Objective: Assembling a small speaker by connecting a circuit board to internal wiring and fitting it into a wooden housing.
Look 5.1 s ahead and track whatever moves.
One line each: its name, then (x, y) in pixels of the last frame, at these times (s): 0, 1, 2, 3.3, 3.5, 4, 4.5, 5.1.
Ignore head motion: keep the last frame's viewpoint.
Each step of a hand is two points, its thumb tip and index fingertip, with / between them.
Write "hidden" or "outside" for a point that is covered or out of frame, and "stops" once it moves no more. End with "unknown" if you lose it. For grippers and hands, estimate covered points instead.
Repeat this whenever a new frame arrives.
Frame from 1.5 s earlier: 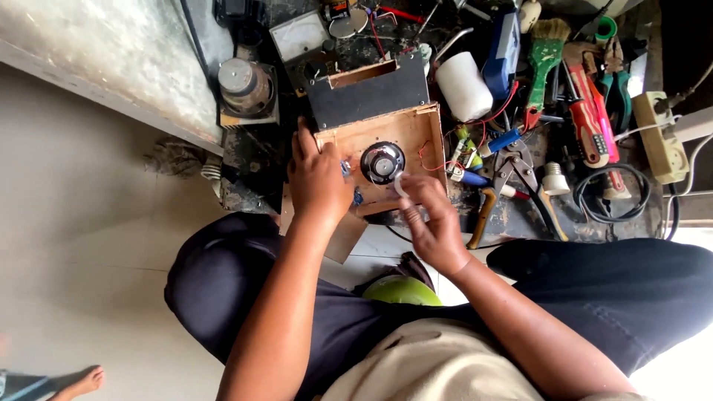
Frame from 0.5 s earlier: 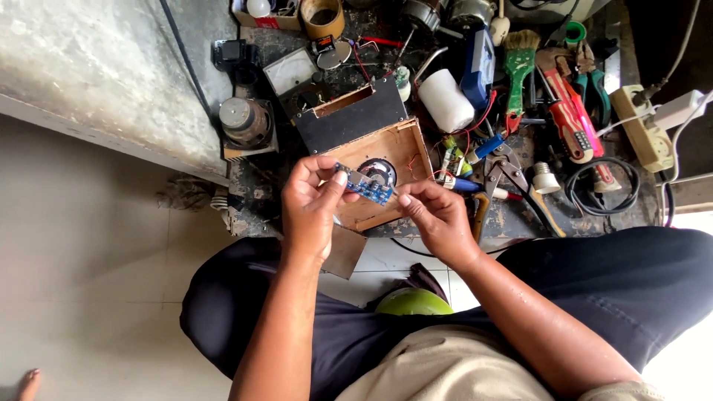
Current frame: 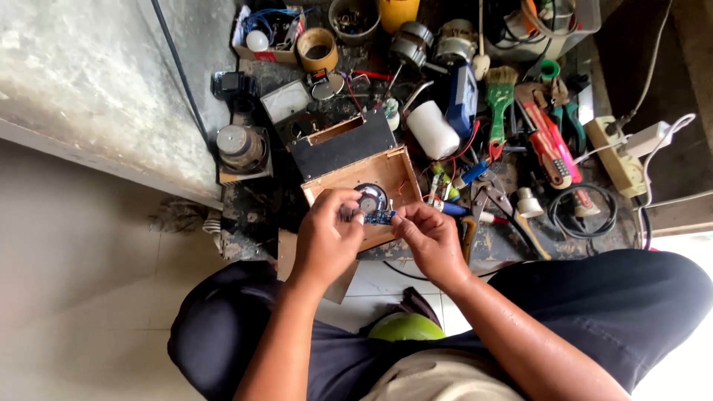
white wire with connector: (391, 206) (397, 206) (392, 217) stops
left hand: (360, 217)/(359, 198) (383, 216)/(383, 193) (370, 207)/(388, 198) (367, 208)/(383, 206) (372, 209)/(385, 202) (385, 219)/(387, 200) (386, 223)/(385, 201) (384, 225)/(384, 202)

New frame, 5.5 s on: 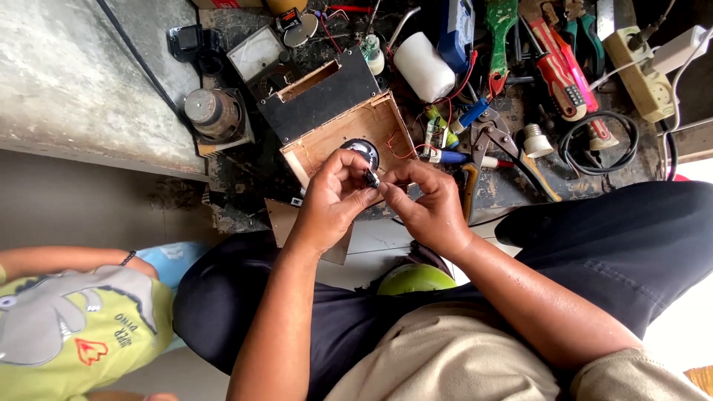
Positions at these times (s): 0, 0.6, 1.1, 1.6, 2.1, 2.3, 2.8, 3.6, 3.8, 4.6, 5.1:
blue circuit board: (370, 177) hidden hidden hidden hidden hidden hidden (325, 154) (317, 150) (313, 167) (338, 180)
white wire with connector: (377, 182) (376, 185) (379, 186) (379, 187) (380, 193) (384, 193) (385, 191) (364, 141) (358, 125) (344, 132) (376, 162)
left hand: (379, 190)/(368, 168) (372, 185)/(372, 184) (373, 186)/(376, 184) (371, 185)/(377, 184) (375, 186)/(383, 190) (379, 186)/(387, 191) (380, 182)/(390, 188) (325, 161)/(327, 152) (313, 152)/(313, 142) (298, 150)/(294, 140) (332, 161)/(332, 145)
right hand: (377, 181)/(382, 183) (381, 193)/(384, 191) (385, 194)/(385, 190) (384, 194)/(386, 190) (379, 199)/(382, 190) (383, 200)/(386, 191) (383, 196)/(388, 190) (406, 163)/(403, 150) (401, 166)/(398, 156) (417, 163)/(413, 154) (445, 161)/(441, 137)

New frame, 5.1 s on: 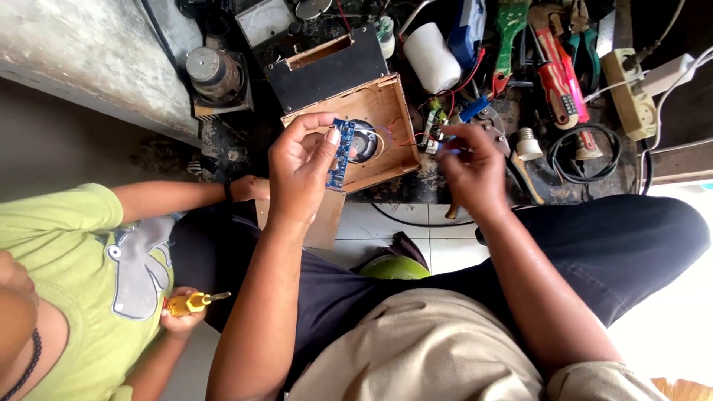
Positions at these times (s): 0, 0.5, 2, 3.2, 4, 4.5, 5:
blue circuit board: (340, 154) (340, 187) (368, 165) (378, 201) (375, 182) (378, 188) (386, 193)
white wire with connector: (379, 140) (373, 165) hidden hidden hidden hidden hidden
thin red and black wire: hidden hidden hidden (428, 189) (420, 176) (421, 176) (407, 189)
left hand: (337, 134)/(338, 119) (343, 180)/(333, 150) (368, 157)/(360, 129) (376, 200)/(372, 172) (377, 199)/(368, 173) (375, 192)/(372, 180) (381, 185)/(382, 176)
right hand: (442, 152)/(442, 127) (421, 173)/(418, 158) (493, 93)/(498, 102) (441, 180)/(443, 180) (427, 181)/(441, 178) (428, 185)/(429, 179) (416, 189)/(416, 189)

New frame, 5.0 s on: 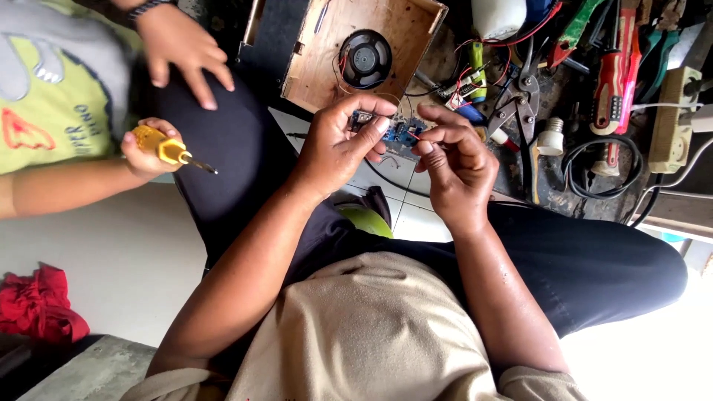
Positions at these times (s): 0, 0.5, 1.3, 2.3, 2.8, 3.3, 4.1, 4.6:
blue circuit board: (390, 130) (393, 109) (386, 97) (404, 103) (409, 102) (399, 96) (401, 100) (408, 104)
thin red and black wire: (416, 135) (411, 131) (410, 131) (400, 140) (403, 141) (401, 140) (403, 143) (410, 141)
left hand: (388, 119)/(392, 109) (392, 118)/(392, 119) (376, 103)/(386, 98) (387, 117)/(397, 110) (391, 126)/(399, 117) (397, 137)/(398, 117) (398, 137)/(398, 120) (404, 141)/(403, 129)
right hand: (425, 139)/(425, 139) (420, 135)/(419, 135) (420, 139)/(419, 139) (406, 144)/(407, 144) (412, 138)/(408, 143) (410, 140)/(408, 144) (413, 140)/(412, 142) (418, 136)/(416, 142)

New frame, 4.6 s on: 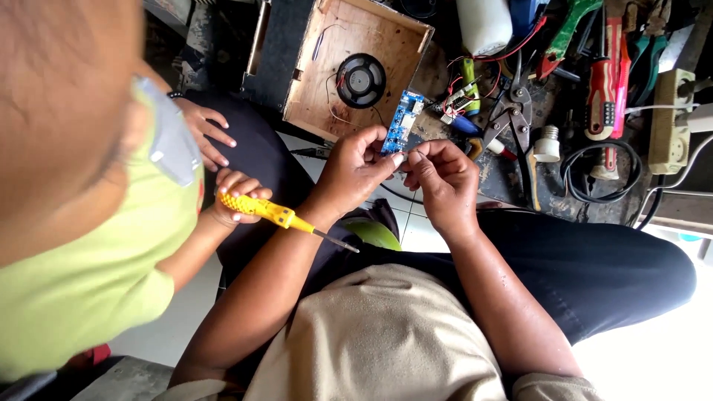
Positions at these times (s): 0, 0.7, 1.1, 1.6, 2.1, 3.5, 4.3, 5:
blue circuit board: (402, 123) (399, 122) (390, 112) (390, 102) (389, 113) (394, 116) (394, 124) (393, 131)
thin red and black wire: (407, 157) (403, 156) (397, 149) (397, 140) (393, 147) (394, 150) (392, 158) (394, 158)
left hand: (401, 157)/(400, 146) (397, 157)/(394, 150) (390, 145)/(388, 140) (389, 138)/(388, 133) (389, 147)/(389, 139) (386, 151)/(388, 142) (381, 154)/(385, 149) (378, 158)/(383, 155)
right hand: (413, 152)/(412, 158) (411, 155)/(411, 158) (404, 156)/(405, 153) (404, 148)/(405, 147) (397, 149)/(398, 147) (397, 152)/(399, 153) (396, 156)/(399, 154) (406, 151)/(413, 149)

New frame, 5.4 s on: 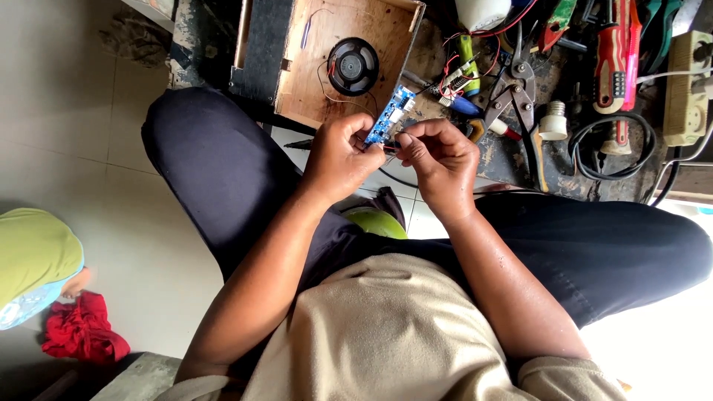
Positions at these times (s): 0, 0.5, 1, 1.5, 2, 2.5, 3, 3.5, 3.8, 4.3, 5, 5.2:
right hand: (403, 137)/(407, 136) (410, 132)/(410, 132) (422, 128)/(420, 131) (417, 130)/(413, 133) (411, 140)/(435, 114) (405, 134)/(410, 132) (409, 130)/(413, 127) (431, 126)/(430, 128) (428, 128)/(422, 138) (422, 132)/(421, 138) (422, 129)/(416, 140) (418, 130)/(415, 134)

